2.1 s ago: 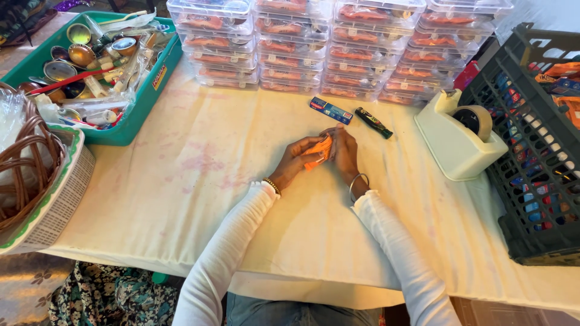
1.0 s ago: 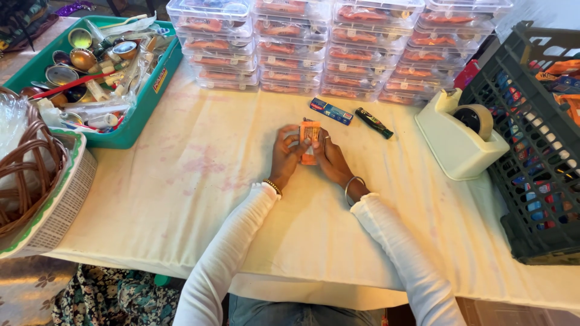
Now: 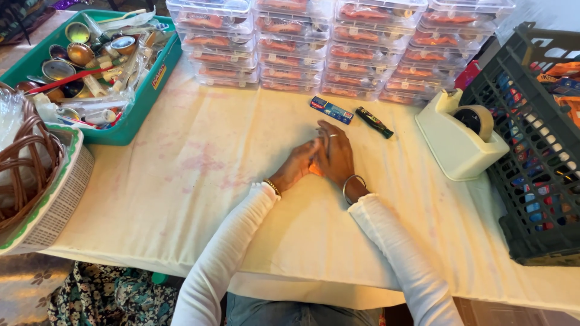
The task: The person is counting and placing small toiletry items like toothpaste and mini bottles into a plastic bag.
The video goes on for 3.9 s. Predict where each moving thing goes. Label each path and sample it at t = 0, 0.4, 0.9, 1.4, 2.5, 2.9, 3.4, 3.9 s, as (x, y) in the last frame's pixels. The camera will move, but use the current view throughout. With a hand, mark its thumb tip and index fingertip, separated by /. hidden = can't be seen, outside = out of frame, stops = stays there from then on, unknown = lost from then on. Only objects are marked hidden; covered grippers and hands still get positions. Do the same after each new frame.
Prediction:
orange soap packet: (315, 166) (307, 161) (312, 159) (317, 157) hidden hidden hidden (305, 145)
left hand: (313, 143)/(323, 148) (309, 138)/(314, 151) (305, 134)/(312, 149) (318, 149)/(322, 145) (295, 146)/(304, 147) (304, 139)/(312, 150) (311, 144)/(315, 153) (294, 134)/(309, 137)
right hand: (321, 138)/(324, 123) (307, 147)/(306, 124) (298, 153)/(302, 126) (349, 125)/(339, 125) (303, 154)/(304, 129) (304, 153)/(303, 129) (310, 147)/(305, 137) (317, 136)/(320, 127)

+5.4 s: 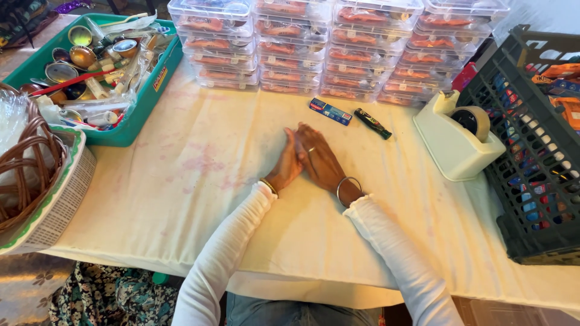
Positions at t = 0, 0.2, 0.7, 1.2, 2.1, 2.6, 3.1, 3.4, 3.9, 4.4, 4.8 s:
orange soap packet: hidden (318, 162) (311, 158) (306, 163) (313, 133) (322, 164) (317, 166) (314, 167) (308, 168) (299, 144) (281, 131)
small pinkish-brown wiping cloth: hidden hidden hidden hidden hidden hidden hidden hidden hidden (374, 130) (365, 109)
left hand: (285, 137)/(306, 146) (302, 136)/(329, 140) (303, 133)/(325, 135) (312, 140)/(318, 142) (305, 136)/(295, 124) (327, 150)/(327, 157) (295, 133)/(308, 145) (301, 135)/(311, 132) (324, 153)/(321, 154) (301, 148)/(297, 124) (283, 139)/(265, 107)
right hand: (298, 155)/(296, 132) (322, 134)/(321, 120) (316, 139)/(316, 120) (309, 147)/(306, 127) (317, 145)/(319, 131) (330, 135)/(329, 125) (310, 146)/(312, 126) (302, 153)/(301, 129) (315, 139)/(310, 140) (382, 117)/(368, 121) (373, 100)/(373, 95)

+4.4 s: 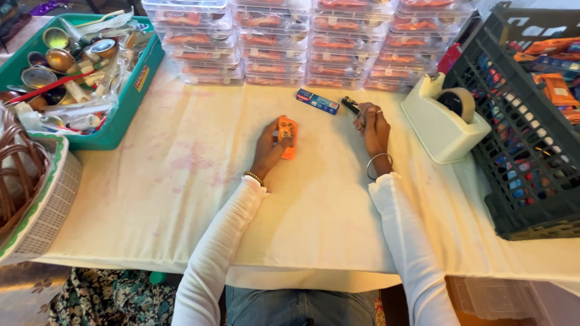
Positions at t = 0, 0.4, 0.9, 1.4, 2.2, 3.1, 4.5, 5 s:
orange soap packet: (287, 137) (268, 125) stops
small blue and red toothpaste box: (317, 101) (317, 101) (300, 135) (314, 134) (303, 137) (300, 135) (305, 134) (310, 134)
small pinkish-brown wiping cloth: (362, 118) (351, 97) (314, 131) (314, 130) (314, 128) (310, 127) (306, 128) (296, 131)
left hand: (290, 140)/(284, 117) (271, 132)/(251, 101) (283, 141)/(280, 121) (296, 151)/(293, 139) (297, 148)/(292, 138) (290, 134)/(292, 130) (296, 144)/(291, 125) (299, 145)/(292, 118)
right hand: (368, 105)/(355, 109) (358, 88)/(359, 83) (315, 141)/(314, 123) (295, 149)/(293, 133) (313, 140)/(311, 120) (315, 138)/(305, 122) (310, 141)/(302, 125) (306, 142)/(297, 125)

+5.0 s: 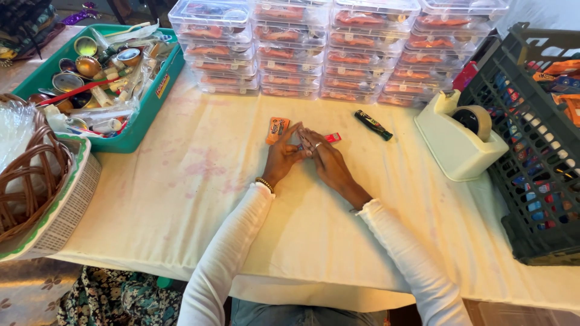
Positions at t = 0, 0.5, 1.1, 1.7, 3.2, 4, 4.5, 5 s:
small blue and red toothpaste box: (319, 140) (313, 142) (317, 141) (318, 141) (314, 142) (311, 145) (306, 145) (308, 140)
small pinkish-brown wiping cloth: (306, 138) (329, 132) (335, 131) (337, 131) (323, 131) (318, 137) (313, 142) (320, 147)
left hand: (308, 151)/(302, 125) (306, 151)/(305, 136) (308, 150)/(306, 136) (309, 151)/(307, 139) (306, 145)/(308, 136) (302, 140)/(302, 135) (307, 145)/(308, 137) (305, 143)/(306, 129)
right hand: (315, 149)/(307, 132) (335, 147)/(327, 128) (339, 143)/(333, 130) (341, 141)/(334, 128) (328, 144)/(325, 130) (324, 149)/(320, 130) (315, 155)/(316, 141) (314, 150)/(320, 143)

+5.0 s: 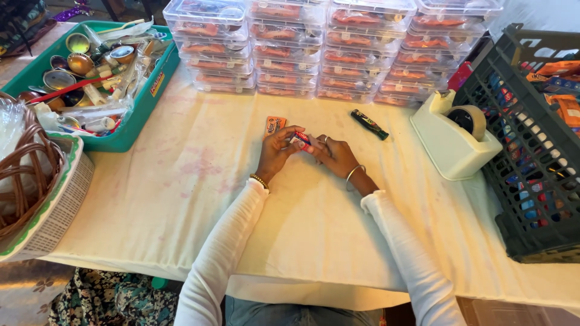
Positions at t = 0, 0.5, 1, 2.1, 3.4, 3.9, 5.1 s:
small blue and red toothpaste box: (304, 139) (299, 140) (305, 140) (317, 152) (333, 136) (338, 135) (342, 143)
small pinkish-brown wiping cloth: (316, 146) (308, 143) (320, 139) (331, 136) (343, 136) (330, 131) (363, 124)
left hand: (301, 142)/(302, 129) (293, 132)/(292, 126) (290, 129)/(290, 125) (311, 156)/(317, 147) (322, 169)/(324, 146) (332, 159)/(325, 145) (326, 161)/(324, 143)
right hand: (310, 149)/(316, 142) (307, 153)/(313, 134) (311, 149)/(318, 141) (332, 137)/(334, 128) (333, 133)/(321, 135) (348, 128)/(335, 127) (363, 121)/(352, 123)

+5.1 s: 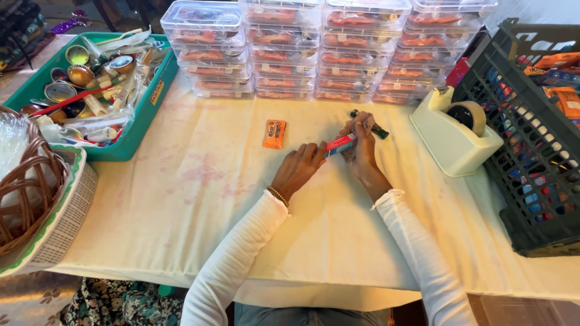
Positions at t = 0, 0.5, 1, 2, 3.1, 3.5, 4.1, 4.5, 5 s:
small blue and red toothpaste box: (341, 144) (334, 145) (338, 149) hidden (310, 145) (300, 145) (313, 153) (304, 142) (302, 143)
small pinkish-brown wiping cloth: (361, 124) (355, 133) (348, 132) (320, 151) (318, 150) (311, 151) (324, 154) (320, 151) (317, 153)
left hand: (325, 162)/(322, 145) (322, 159)/(318, 141) (332, 172)/(332, 148) (315, 151)/(318, 134) (312, 148)/(310, 138) (295, 131)/(291, 135) (313, 153)/(312, 149) (294, 134)/(297, 132) (294, 135)/(295, 143)
right hand: (361, 121)/(350, 124) (358, 126)/(339, 130) (350, 125)/(337, 130) (313, 158)/(320, 136) (301, 164)/(315, 150) (313, 154)/(314, 139) (318, 171)/(324, 151) (320, 156)/(321, 142) (319, 156)/(320, 140)

